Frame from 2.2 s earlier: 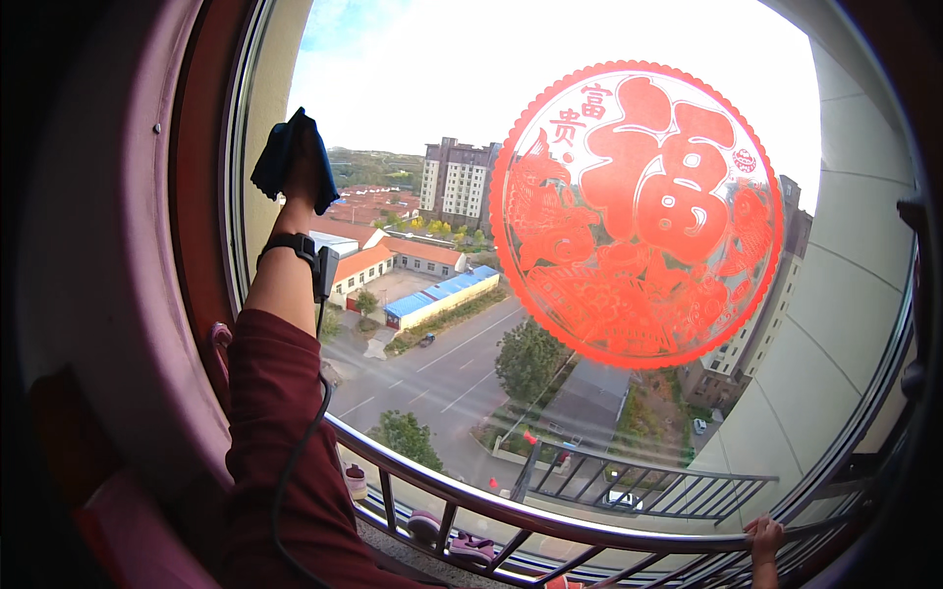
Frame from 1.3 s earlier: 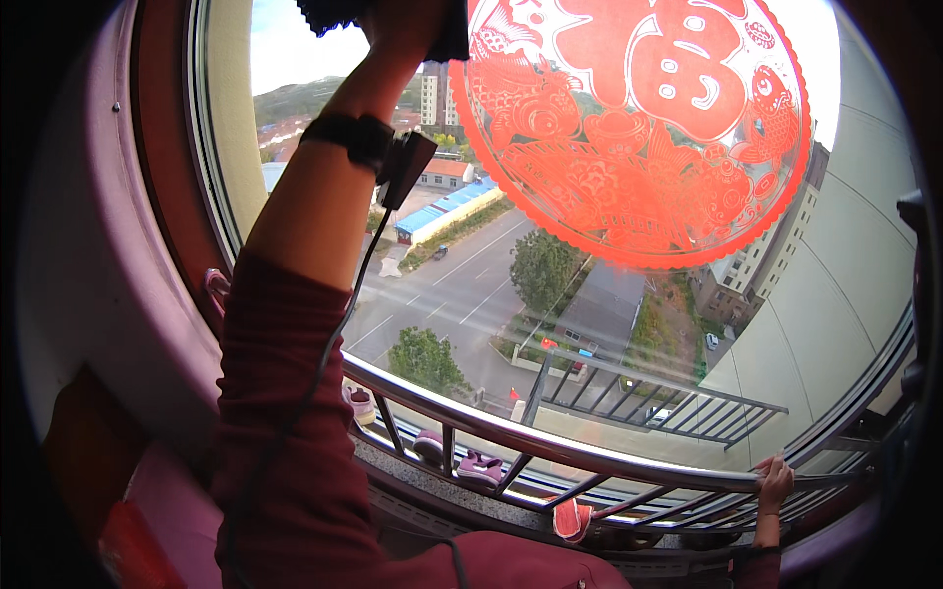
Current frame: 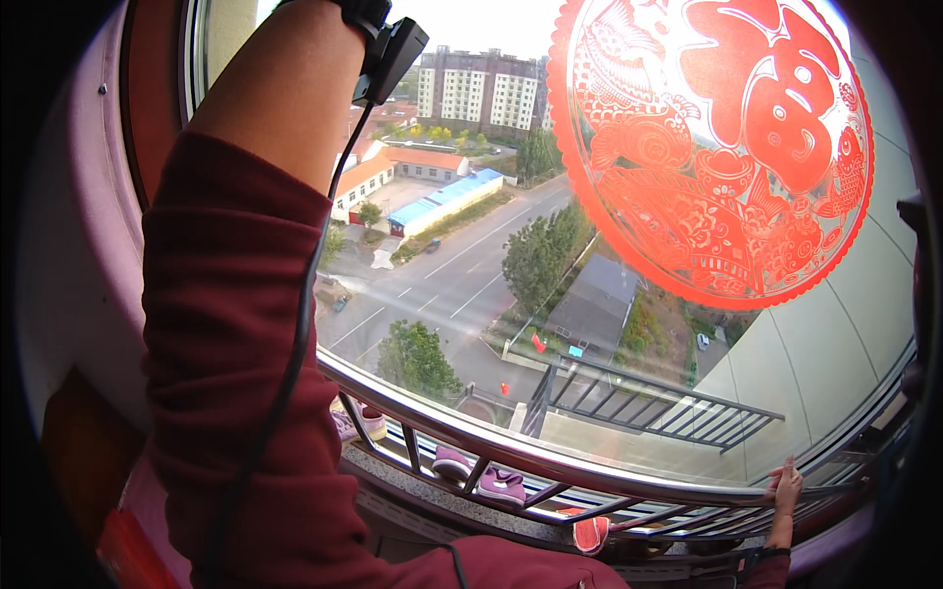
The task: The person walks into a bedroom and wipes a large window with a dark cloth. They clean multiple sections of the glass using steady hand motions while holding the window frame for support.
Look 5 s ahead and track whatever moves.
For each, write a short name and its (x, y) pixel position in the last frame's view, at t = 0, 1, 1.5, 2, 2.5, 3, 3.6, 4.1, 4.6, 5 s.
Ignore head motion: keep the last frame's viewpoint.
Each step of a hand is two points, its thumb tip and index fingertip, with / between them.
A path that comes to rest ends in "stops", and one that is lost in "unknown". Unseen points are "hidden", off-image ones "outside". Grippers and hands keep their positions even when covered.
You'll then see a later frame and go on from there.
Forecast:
dark blue cloth: hidden (270, 239) (289, 248) (235, 130) outside outside (197, 77) (264, 58) (492, 277) (480, 159)
left hand: outside (273, 219)/(274, 214) (278, 228)/(274, 235) (234, 97)/(236, 115) unknown
right hand: (792, 456)/(774, 478) (793, 454)/(775, 474) (785, 454)/(776, 464) (769, 464)/(772, 461) (765, 464)/(771, 460) (773, 466)/(765, 472) (780, 461)/(760, 477) (775, 454)/(756, 470) stops

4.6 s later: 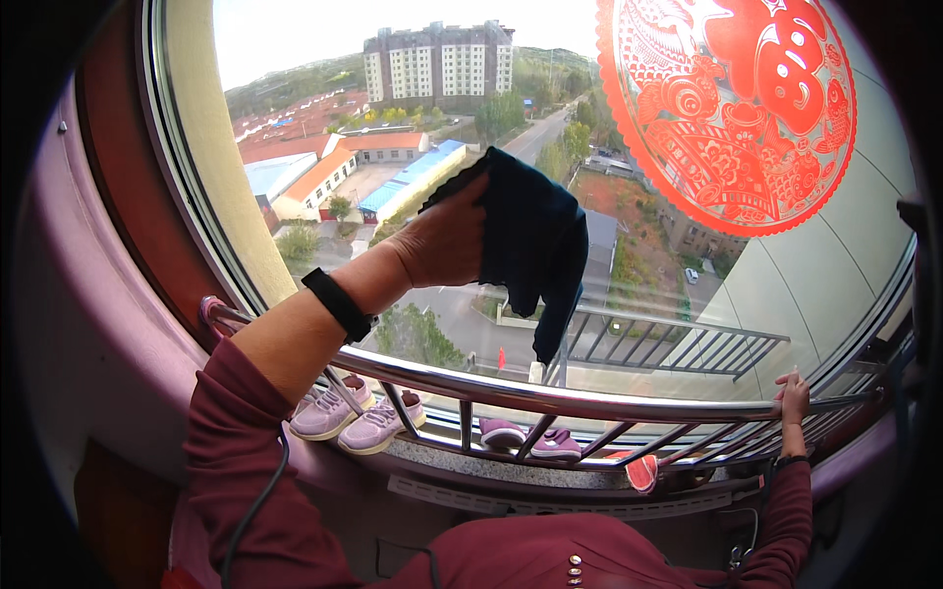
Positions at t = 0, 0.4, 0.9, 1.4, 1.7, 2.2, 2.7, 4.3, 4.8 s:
dark blue cloth: (528, 236) (512, 119) (372, 3) (490, 127) (539, 238) (468, 22) outside (470, 165) (477, 248)
left hand: (511, 253)/(544, 232) (497, 144)/(526, 110) outside (497, 160)/(516, 108) (503, 249)/(519, 240) (451, 42)/(464, 7) outside (445, 182)/(465, 147) (435, 239)/(441, 232)
right hand: (795, 367)/(780, 383) (796, 368)/(781, 385) (795, 368)/(783, 384) (793, 369)/(780, 383) (790, 368)/(778, 383) (789, 366)/(777, 381) (773, 367)/(760, 378) (664, 360)/(650, 375) (663, 358)/(649, 375)

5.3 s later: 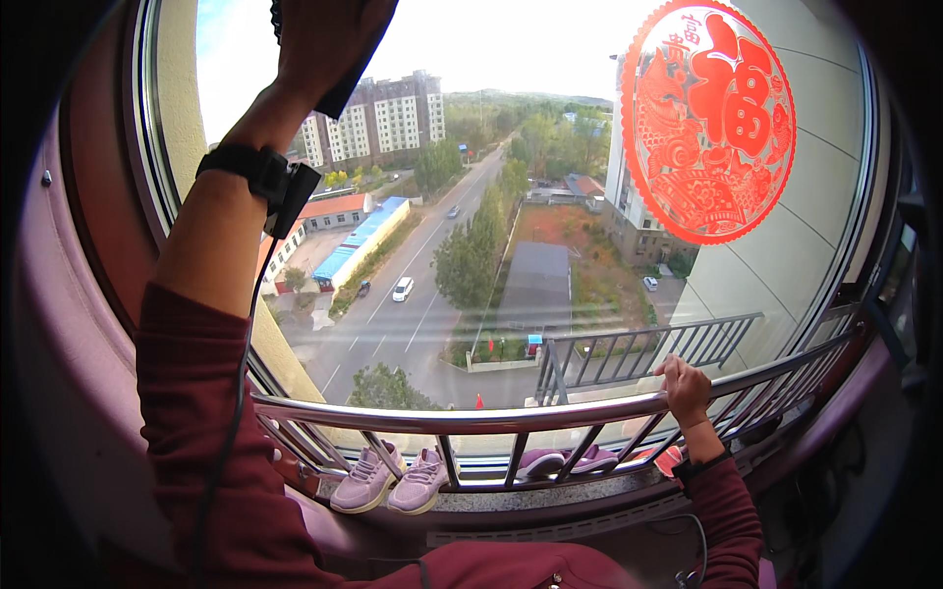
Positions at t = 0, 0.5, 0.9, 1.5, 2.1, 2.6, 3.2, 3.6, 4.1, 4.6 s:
dark blue cloth: (346, 37) (453, 365) (468, 157) (380, 154) (396, 365) (224, 77) (339, 307) (364, 330) (199, 109) (216, 264)
left hand: outside (429, 353)/(440, 352) (416, 177)/(427, 156) (384, 195)/(389, 144) (358, 348)/(355, 345) (232, 50)/(229, 30) (323, 317)/(341, 293) (329, 321)/(336, 317) (214, 73)/(212, 63) (228, 234)/(204, 226)

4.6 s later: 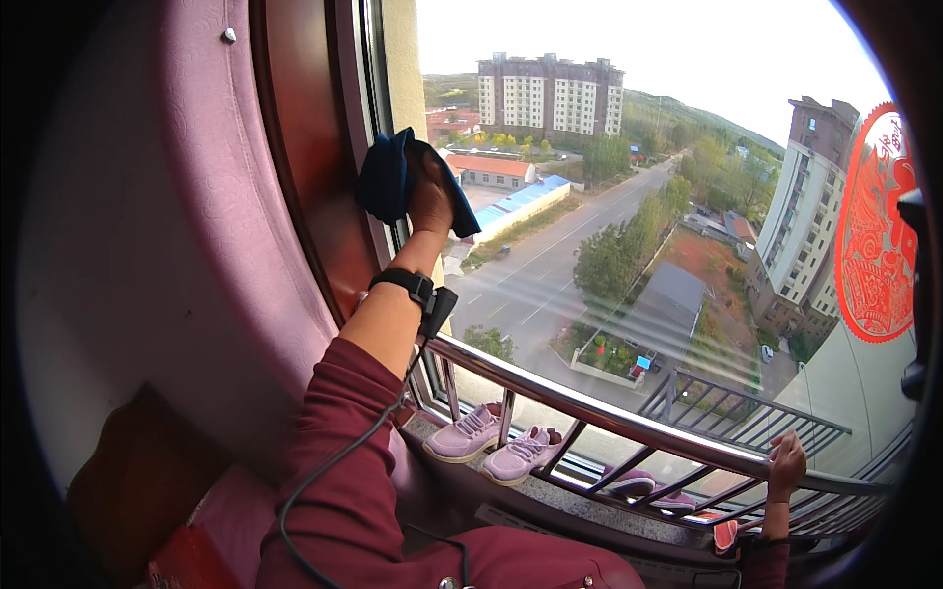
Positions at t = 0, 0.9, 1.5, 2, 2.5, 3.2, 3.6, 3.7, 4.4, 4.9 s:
dark blue cloth: (408, 180) (453, 266) outside (450, 141) (465, 285) outside outside (669, 66) (748, 23) outside
left hand: (432, 155)/(404, 140) (446, 261)/(443, 270) outside (476, 110)/(457, 106) (455, 278)/(451, 285) outside outside (685, 109)/(697, 67) (731, 51)/(732, 18) outside

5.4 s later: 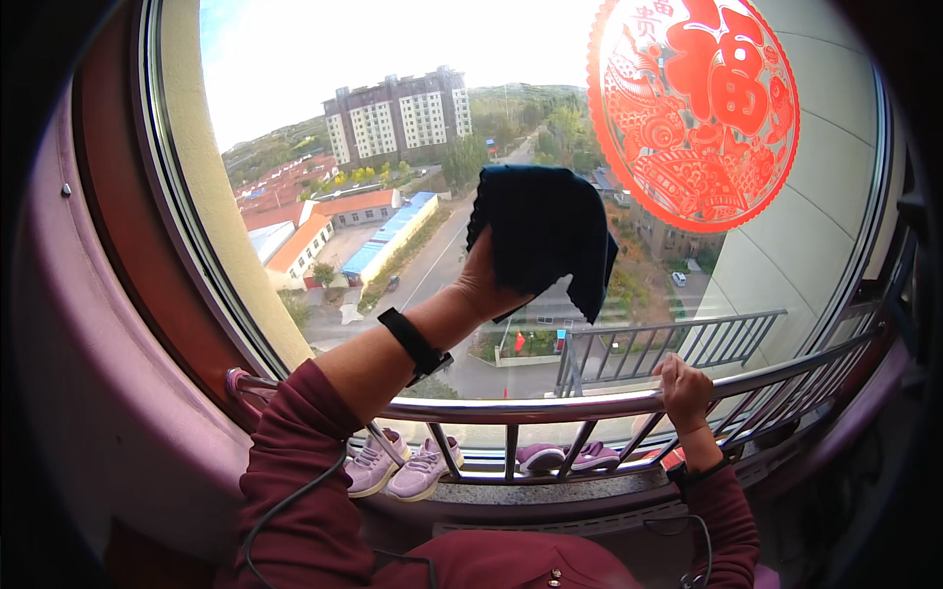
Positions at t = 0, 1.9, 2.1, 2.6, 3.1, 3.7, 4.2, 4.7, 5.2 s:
dark blue cloth: (542, 233) (459, 155) (269, 149) (205, 188) (465, 90) (212, 106) (174, 180) (425, 55) (358, 42)
left hand: (486, 208)/(540, 206) (484, 189)/(474, 137) (310, 150)/(295, 134) (225, 151)/(218, 157) (529, 40)/(529, 24) (226, 62)/(214, 50) (181, 150)/(187, 150) outside outside

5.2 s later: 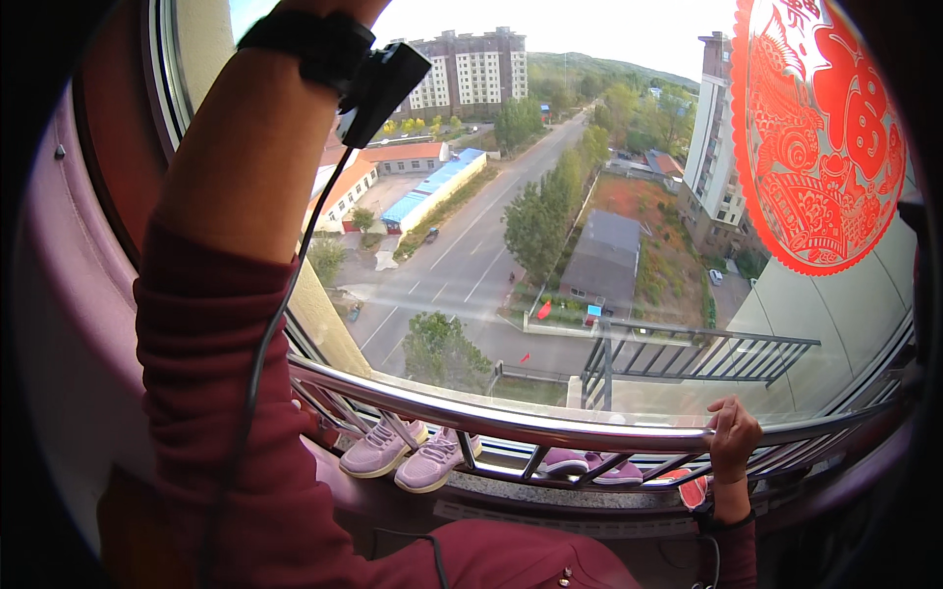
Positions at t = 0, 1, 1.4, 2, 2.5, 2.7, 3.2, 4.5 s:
dark blue cloth: outside outside hidden (190, 28) outside outside outside hidden

